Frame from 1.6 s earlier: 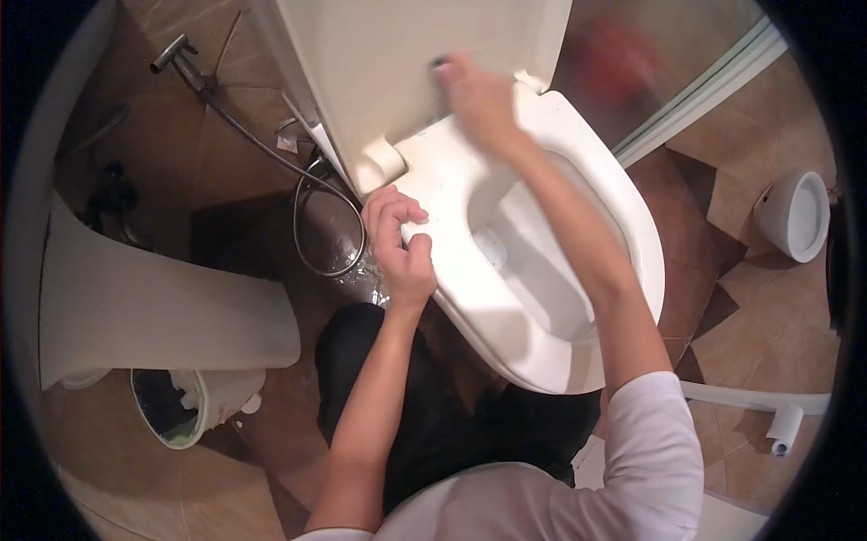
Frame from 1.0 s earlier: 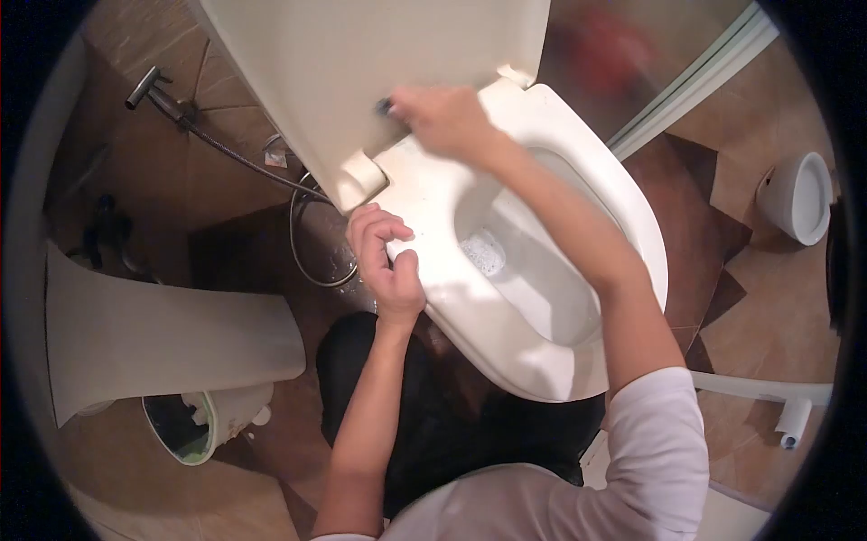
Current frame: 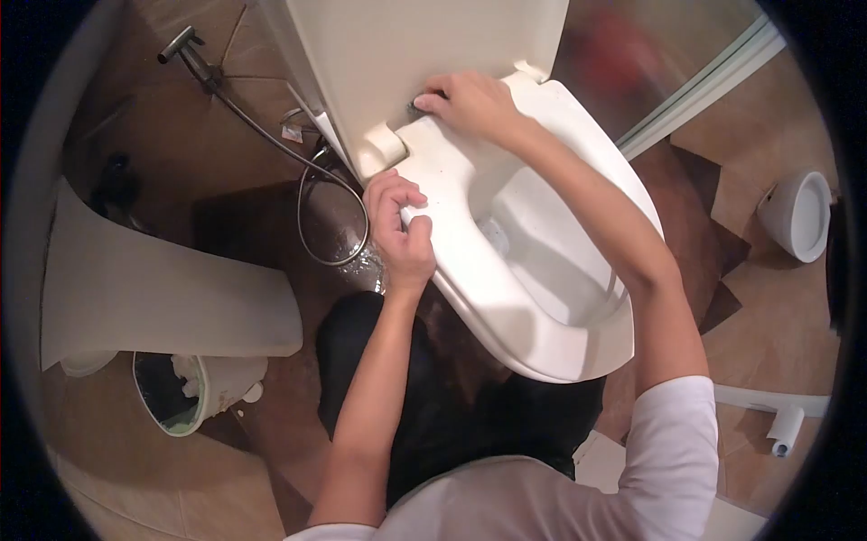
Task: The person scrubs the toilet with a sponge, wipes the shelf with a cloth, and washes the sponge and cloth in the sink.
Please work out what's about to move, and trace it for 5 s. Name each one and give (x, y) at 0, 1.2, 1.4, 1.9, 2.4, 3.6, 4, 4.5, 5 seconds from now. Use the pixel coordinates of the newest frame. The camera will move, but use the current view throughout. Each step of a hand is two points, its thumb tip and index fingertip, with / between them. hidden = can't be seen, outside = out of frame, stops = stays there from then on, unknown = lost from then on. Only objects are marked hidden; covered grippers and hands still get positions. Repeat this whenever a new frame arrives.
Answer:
black scrub sponge: (419, 103) (378, 139) (469, 157) (414, 173) (369, 130) (421, 112) (444, 96) (530, 67) (537, 74)
left hand: (417, 220)/(418, 205) (413, 220)/(399, 199) (414, 218)/(398, 197) (408, 223)/(394, 198) (411, 221)/(368, 197) (412, 218)/(373, 191) (410, 214)/(376, 187) (408, 216)/(379, 186) (402, 208)/(377, 181)
right hand: (420, 104)/(427, 103) (380, 150)/(388, 145) (466, 178)/(463, 164) (416, 193)/(411, 177) (362, 162)/(365, 156) (429, 118)/(425, 109) (444, 100)/(446, 99) (522, 71)/(519, 73) (527, 80)/(528, 84)

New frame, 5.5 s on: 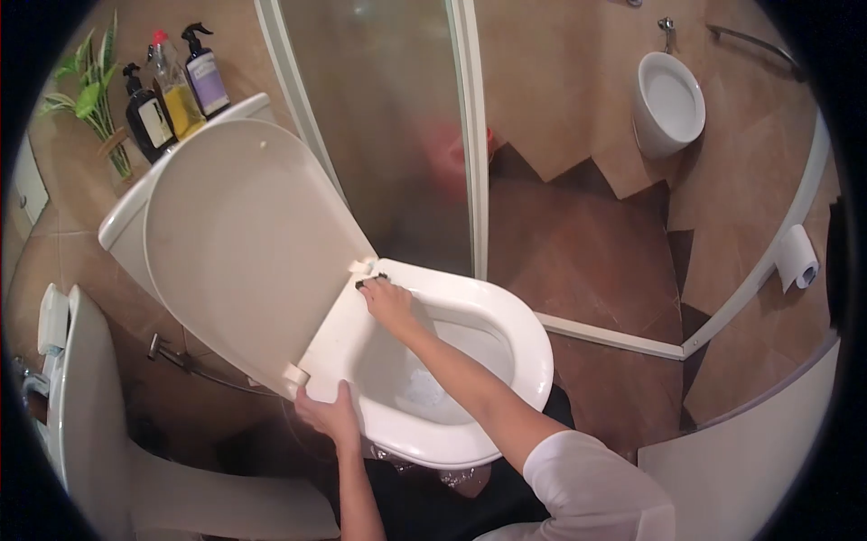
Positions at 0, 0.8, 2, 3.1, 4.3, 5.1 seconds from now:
black scrub sponge: (371, 281) (347, 278) (347, 278) (343, 282) stops
right hand: (361, 289)/(367, 286) (337, 280)/(347, 284) (334, 288)/(346, 289) stops

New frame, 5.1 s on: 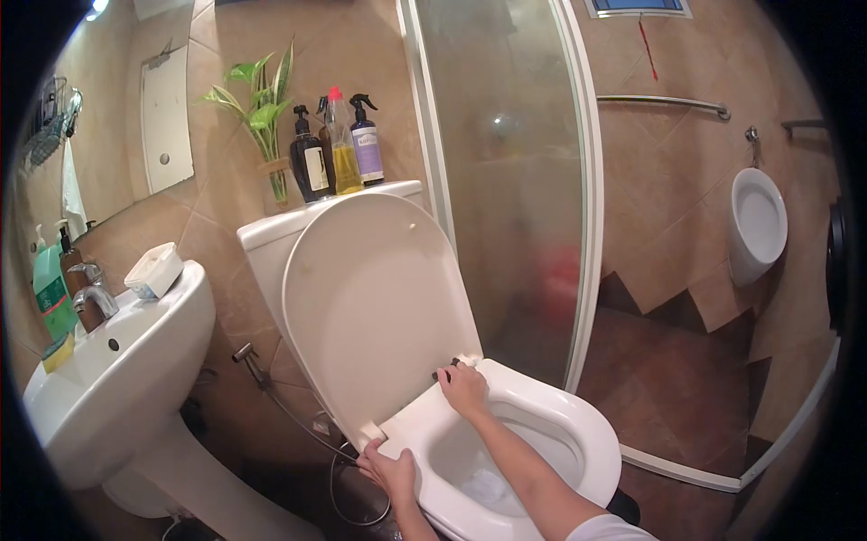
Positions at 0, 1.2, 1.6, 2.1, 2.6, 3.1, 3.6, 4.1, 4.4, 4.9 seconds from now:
black scrub sponge: (446, 369) (456, 364) (457, 363) (457, 363) (450, 372) (449, 372) (450, 372) (451, 371) (417, 390) (432, 373)
right hand: (439, 371)/(447, 373) (440, 370)/(448, 374) (441, 369)/(448, 375) (442, 369)/(447, 374) (435, 381)/(440, 385) (436, 381)/(439, 384) (436, 380)/(443, 382) (436, 380)/(444, 382) (405, 407)/(411, 406) (425, 393)/(424, 391)

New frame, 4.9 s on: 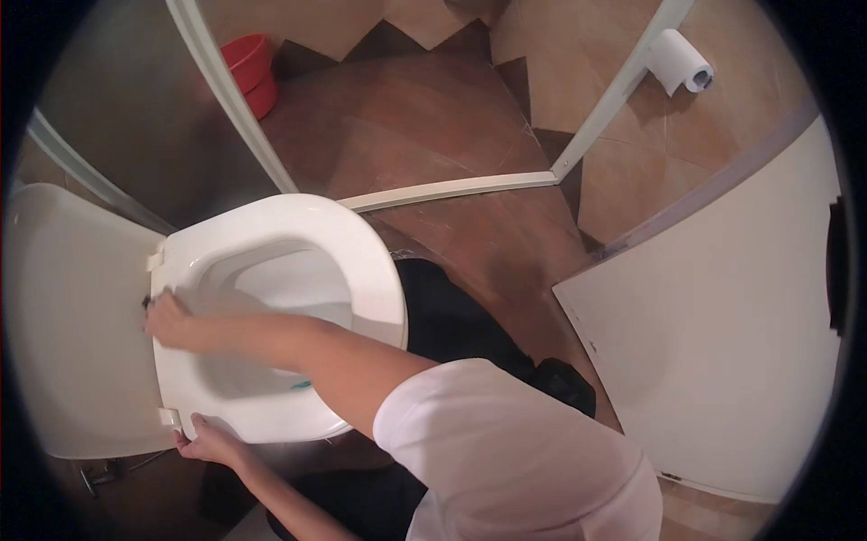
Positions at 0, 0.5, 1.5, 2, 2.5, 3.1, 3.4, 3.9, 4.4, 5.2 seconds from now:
black scrub sponge: (148, 306) (148, 324) (141, 331) (145, 349) (174, 347) (143, 292) (144, 285) (144, 313) (440, 175) (437, 223)
right hand: (161, 330)/(160, 327) (164, 350)/(163, 347) (141, 348)/(152, 344) (154, 363)/(157, 350) (186, 354)/(172, 349) (146, 297)/(152, 289) (145, 288)/(150, 281) (150, 324)/(148, 313) (390, 184)/(378, 204) (348, 195)/(395, 223)

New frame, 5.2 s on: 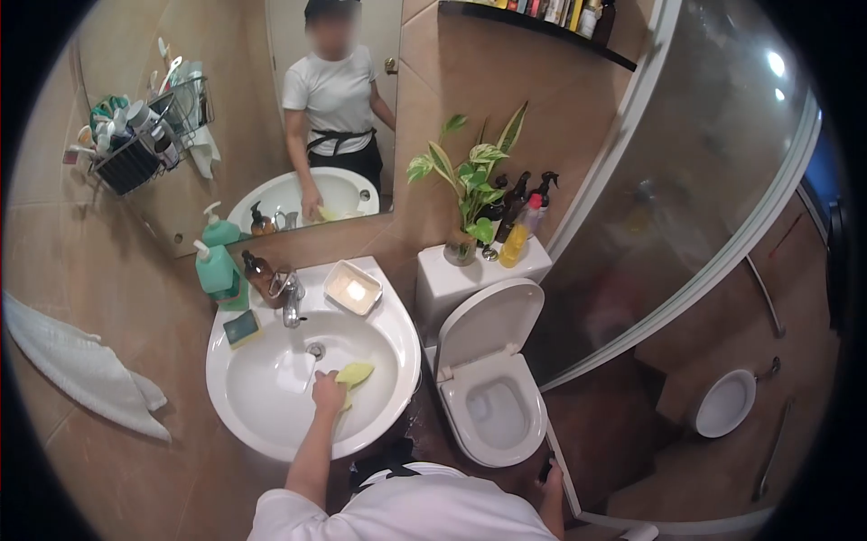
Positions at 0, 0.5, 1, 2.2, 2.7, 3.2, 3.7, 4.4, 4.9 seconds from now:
black scrub sponge: (546, 469) (551, 501) hidden hidden hidden hidden hidden (560, 476) (364, 312)
yellow cloth: (349, 380) (383, 294) (483, 41) (570, 74) (635, 102) (627, 83) (612, 99) (364, 381) (303, 348)
left hand: (343, 389)/(337, 374) (354, 290)/(375, 281) (460, 19)/(473, 8) (546, 37)/(564, 37) (627, 68)/(626, 63) (600, 51)/(611, 51) (604, 67)/(594, 70) (347, 350)/(360, 354) (294, 352)/(293, 347)
right hand: (549, 458)/(545, 462) (560, 491)/(555, 495) (551, 511)/(544, 515) (555, 493)/(547, 496) (553, 497)/(545, 501) (549, 503)/(540, 506) (545, 516)/(536, 519) (568, 464)/(562, 465) (364, 308)/(364, 303)

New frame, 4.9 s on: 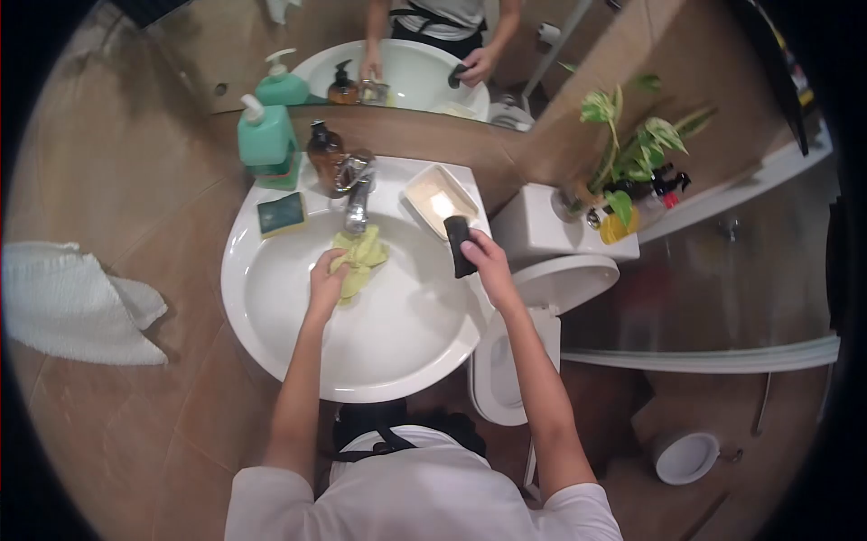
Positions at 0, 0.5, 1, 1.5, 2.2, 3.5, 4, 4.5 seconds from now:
black scrub sponge: (459, 246) (369, 190) (379, 161) (411, 274) (559, 340) (542, 349) (592, 326) (528, 325)
yellow cloth: (359, 260) (361, 300) (368, 291) (369, 300) (379, 296) (396, 316) stops
white toilet seat: (515, 368) (515, 368) (515, 368) (515, 368) (515, 368) (558, 354) (573, 335) (560, 305)
left hand: (345, 262)/(345, 254) (350, 287)/(336, 277) (358, 272)/(359, 260) (358, 270)/(358, 276) (365, 314)/(355, 286) (372, 366)/(373, 351) stops
right hand: (464, 242)/(461, 233) (385, 180)/(351, 188) (392, 154)/(357, 159) (411, 263)/(405, 262) (567, 335)/(559, 331) (548, 347)/(545, 343) (593, 327)/(597, 323) (526, 326)/(535, 319)

